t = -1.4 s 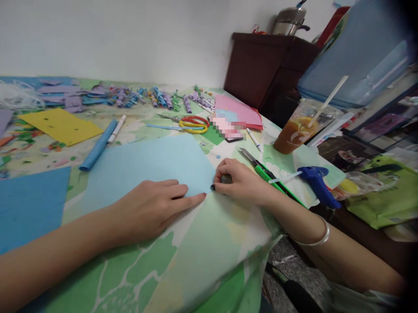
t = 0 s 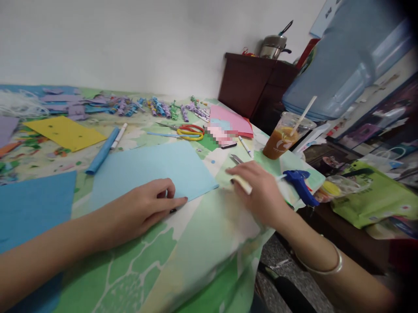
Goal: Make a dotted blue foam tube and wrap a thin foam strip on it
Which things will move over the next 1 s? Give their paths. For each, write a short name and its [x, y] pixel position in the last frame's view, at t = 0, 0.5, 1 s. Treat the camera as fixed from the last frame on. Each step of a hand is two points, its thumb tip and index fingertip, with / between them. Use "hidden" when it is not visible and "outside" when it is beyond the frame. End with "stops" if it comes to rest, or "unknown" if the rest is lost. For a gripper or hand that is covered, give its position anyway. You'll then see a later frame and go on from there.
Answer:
right hand: [234, 182]/[224, 174] [197, 225]/[190, 197] [217, 214]/[206, 193]

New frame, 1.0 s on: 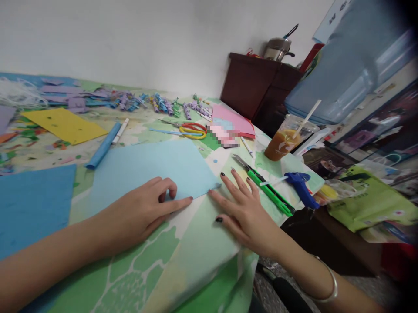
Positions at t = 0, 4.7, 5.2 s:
light blue paper sheet: [153, 170] [149, 177] [148, 179]
right hand: [220, 213]/[209, 192] [212, 214]/[208, 188] [218, 208]/[217, 186]

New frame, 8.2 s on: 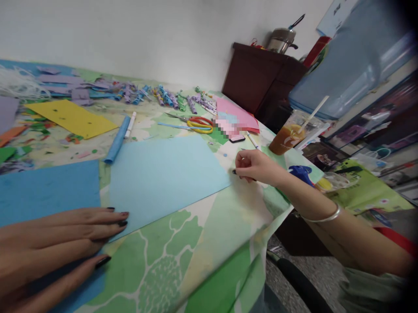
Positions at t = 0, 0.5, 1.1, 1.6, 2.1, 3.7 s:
right hand: [238, 174]/[237, 172] [226, 190]/[224, 192] [224, 187]/[222, 191] [223, 188]/[224, 191] [224, 189]/[225, 190] [220, 229]/[211, 197]

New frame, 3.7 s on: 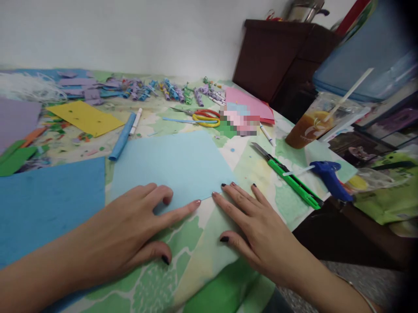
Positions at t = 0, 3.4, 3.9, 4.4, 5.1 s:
light blue paper sheet: [171, 169] [165, 176] [165, 176] [169, 167] [168, 168]
right hand: [221, 233]/[214, 197] [232, 192]/[239, 193] [240, 183]/[236, 180] [235, 186]/[235, 188] [237, 187]/[235, 191]

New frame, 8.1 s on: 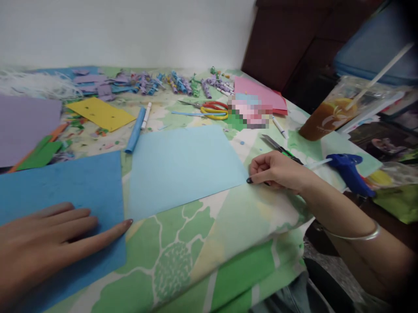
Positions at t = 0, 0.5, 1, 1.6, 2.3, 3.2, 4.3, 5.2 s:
light blue paper sheet: [184, 168] [181, 166] [186, 165] [193, 162] [186, 161] [187, 163] [185, 162] [183, 164]
green utility knife: [287, 155] [287, 155] [299, 166] [315, 196] [319, 204] [316, 204] [316, 213] [314, 216]
right hand: [249, 182]/[255, 179] [261, 182]/[256, 187] [308, 182]/[313, 179] [344, 216]/[328, 198] [347, 217]/[326, 198] [346, 216]/[326, 199] [350, 228]/[331, 209] [347, 236]/[328, 215]

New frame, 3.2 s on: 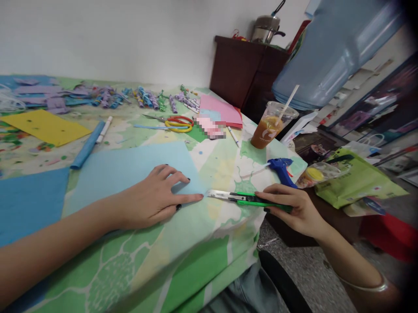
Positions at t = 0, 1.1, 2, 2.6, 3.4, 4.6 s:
green utility knife: [248, 199] [248, 206] [245, 209] [246, 210] [241, 189] [242, 189]
left hand: [177, 203]/[203, 199] [177, 203]/[201, 199] [179, 203]/[203, 198] [181, 201]/[202, 189] [174, 195]/[196, 189] [174, 195]/[197, 188]
right hand: [269, 206]/[256, 195] [271, 215]/[257, 202] [269, 221]/[253, 207] [268, 220]/[254, 205] [259, 197]/[247, 186] [259, 195]/[248, 184]

